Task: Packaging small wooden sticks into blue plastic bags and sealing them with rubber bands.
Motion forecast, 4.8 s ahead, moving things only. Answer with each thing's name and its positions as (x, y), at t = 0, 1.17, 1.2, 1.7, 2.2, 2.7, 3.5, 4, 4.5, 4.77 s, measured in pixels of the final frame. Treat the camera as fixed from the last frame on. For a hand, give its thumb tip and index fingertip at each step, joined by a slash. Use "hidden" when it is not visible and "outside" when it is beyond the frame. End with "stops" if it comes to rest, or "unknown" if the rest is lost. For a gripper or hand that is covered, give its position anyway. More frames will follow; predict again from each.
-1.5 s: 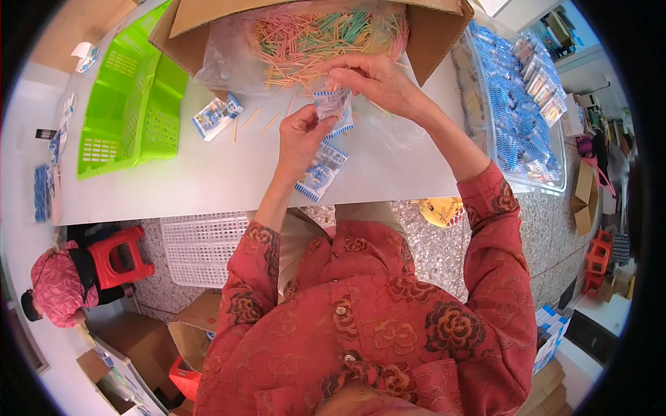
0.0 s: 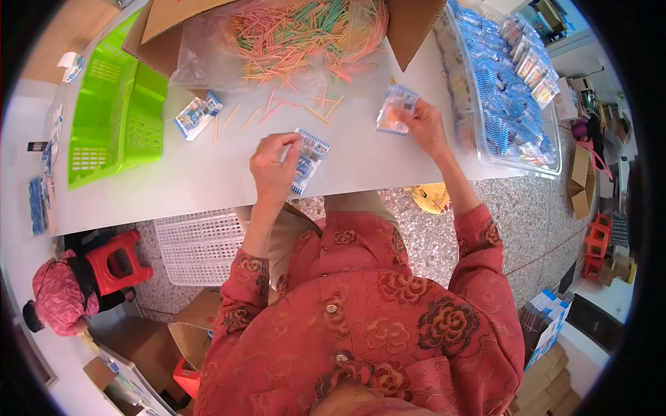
blue and clear plastic bag: (305, 160) (303, 156) (302, 156) (301, 155) (307, 144) (318, 135) (298, 156) (305, 155) (298, 155) (297, 157)
left hand: (296, 144)/(293, 135) (304, 160)/(287, 141) (303, 159)/(287, 141) (301, 158)/(287, 142) (305, 158)/(286, 139) (297, 154)/(278, 136) (281, 142)/(280, 137) (297, 156)/(293, 149) (303, 167)/(298, 170) (306, 166)/(298, 170)
right hand: (394, 113)/(390, 103) (318, 143)/(320, 131) (318, 142)/(320, 131) (314, 145)/(317, 138) (326, 127)/(326, 121) (329, 126)/(328, 124) (312, 138)/(308, 123) (309, 148)/(309, 138) (309, 154)/(301, 127) (320, 159)/(310, 138)

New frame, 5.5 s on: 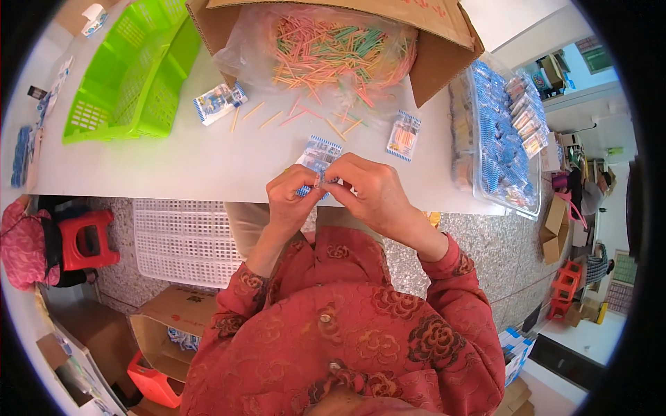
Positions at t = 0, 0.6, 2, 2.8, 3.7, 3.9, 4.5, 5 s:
blue and clear plastic bag: (313, 181) (313, 173) (309, 170) (309, 171) (303, 166) (308, 164) (317, 152) (315, 139)
bunch of mostly green sticks: hidden hidden hidden hidden (337, 95) (347, 92) (336, 113) (323, 119)
left hand: (321, 186)/(316, 183) (322, 180)/(315, 177) (309, 178)/(299, 182) (309, 180)/(302, 185) (300, 173)/(295, 175) (305, 172)/(302, 169) (315, 160)/(304, 163) (315, 147)/(311, 143)
right hand: (330, 184)/(333, 178) (329, 174)/(330, 169) (353, 53)/(345, 43) (358, 56)/(352, 48) (327, 107)/(333, 108) (336, 101)/(336, 102) (323, 125)/(324, 123) (329, 108)/(320, 109)

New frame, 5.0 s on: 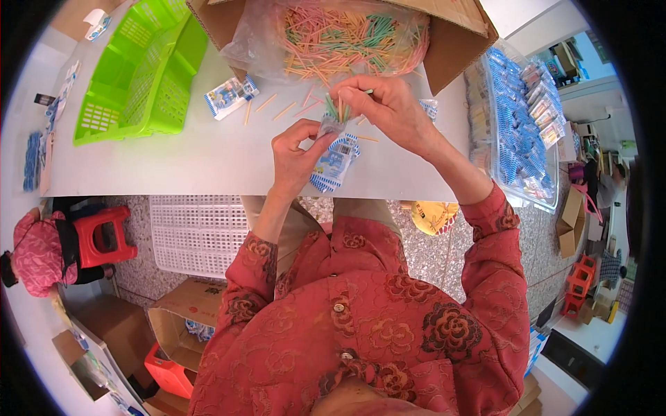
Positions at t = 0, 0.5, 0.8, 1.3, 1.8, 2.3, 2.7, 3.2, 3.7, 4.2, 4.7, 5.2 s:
blue and clear plastic bag: (330, 129) (336, 114) (336, 120) (332, 129) (330, 134) (299, 134) (304, 138) (313, 145) (333, 146) (335, 149) (331, 143) (336, 144)
bunch of mostly green sticks: (337, 109) (345, 111) (345, 116) (341, 125) (337, 132) (310, 136) (314, 138) hidden hidden hidden hidden hidden
few orange and pink sticks: hidden hidden hidden hidden hidden hidden hidden hidden (351, 92) (343, 103) (340, 114) (347, 105)
left hand: (330, 137)/(326, 133) (327, 132)/(325, 126) (328, 136)/(328, 128) (328, 142)/(327, 133) (330, 145)/(331, 136) (302, 142)/(301, 129) (302, 146)/(301, 132) (311, 149)/(308, 144) (327, 151)/(326, 145) (330, 156)/(328, 148) (333, 149)/(331, 143) (335, 152)/(332, 143)
right hand: (342, 97)/(333, 98) (357, 71)/(334, 77) (360, 65)/(328, 79) (332, 93)/(310, 100) (323, 104)/(305, 115) (346, 109)/(336, 88) (371, 118)/(361, 106) (363, 109)/(362, 107) (354, 94)/(348, 90) (343, 105)/(339, 99) (343, 121)/(342, 114) (348, 109)/(345, 107)

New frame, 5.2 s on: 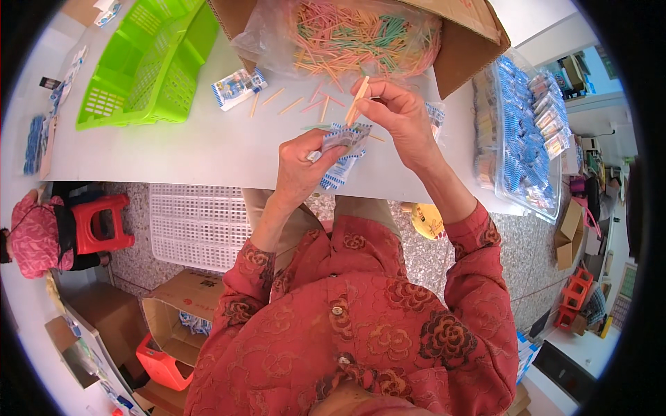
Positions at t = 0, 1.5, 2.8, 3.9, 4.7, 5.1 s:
blue and clear plastic bag: (343, 140) (353, 137) (425, 131) stops
blue and clear plastic bag: (340, 166) (340, 166) (337, 149) (342, 161) (306, 148) (295, 140)
left hand: (341, 149)/(339, 140) (327, 137)/(326, 134) (333, 168)/(318, 140) (336, 170)/(332, 167) (307, 158)/(304, 159) (296, 145)/(292, 149)
right hand: (358, 107)/(355, 104) (356, 140)/(348, 125) (353, 139)/(353, 128) (350, 158)/(350, 148) (363, 129)/(359, 119) (391, 84)/(390, 82)

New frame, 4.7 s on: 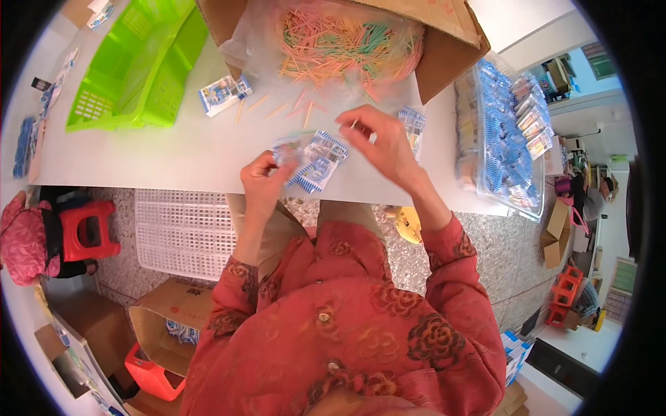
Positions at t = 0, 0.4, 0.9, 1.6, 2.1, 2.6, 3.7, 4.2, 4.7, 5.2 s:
blue and clear plastic bag: (290, 153) (280, 146) (283, 149) (287, 147) (290, 150) (288, 149) (307, 143) (320, 136) (324, 127) (299, 128)
bunch of green sticks: hidden hidden hidden hidden hidden hidden (365, 78) (343, 99) (328, 119) (302, 122)
left hand: (291, 164)/(288, 164) (281, 150)/(276, 155) (283, 153)/(277, 157) (288, 154)/(282, 156) (288, 158)/(282, 161) (287, 157)/(282, 159) (305, 150)/(300, 150) (317, 147)/(309, 145) (320, 144)/(315, 139) (298, 142)/(297, 134)
right hand: (345, 134)/(342, 124) (374, 91)/(373, 89) (364, 94)/(371, 91) (376, 45)/(380, 45) (381, 44)/(375, 40) (382, 42)/(376, 37) (344, 96)/(343, 95) (326, 121)/(327, 119) (328, 105)/(319, 103) (359, 142)/(352, 116)

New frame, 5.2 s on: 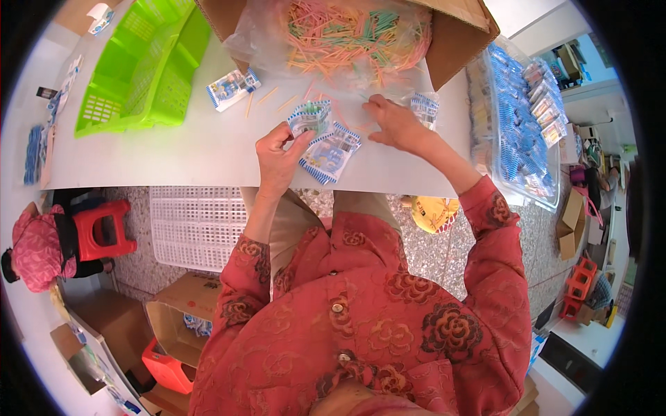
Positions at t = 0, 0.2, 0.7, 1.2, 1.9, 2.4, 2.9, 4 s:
blue and clear plastic bag: (309, 120) (309, 122) (313, 128) (316, 133) (338, 137) (329, 141) (320, 136) (330, 140)
bunch of green sticks: (311, 113) (311, 116) (315, 124) (318, 130) (341, 133) hidden hidden (327, 148)
few pink sticks: hidden hidden hidden hidden (346, 111) (328, 125) hidden hidden
left hand: (309, 133)/(307, 125) (308, 137)/(306, 131) (311, 141)/(307, 139) (313, 143)/(309, 141) (326, 150)/(322, 144) (327, 151)/(324, 145) (325, 150)/(325, 137) (315, 135)/(324, 141)
right hand: (371, 130)/(363, 105) (371, 124)/(369, 98) (369, 118)/(363, 112) (374, 108)/(374, 105) (343, 116)/(341, 113) (338, 132)/(333, 129) (327, 123)/(310, 115) (337, 120)/(323, 106)

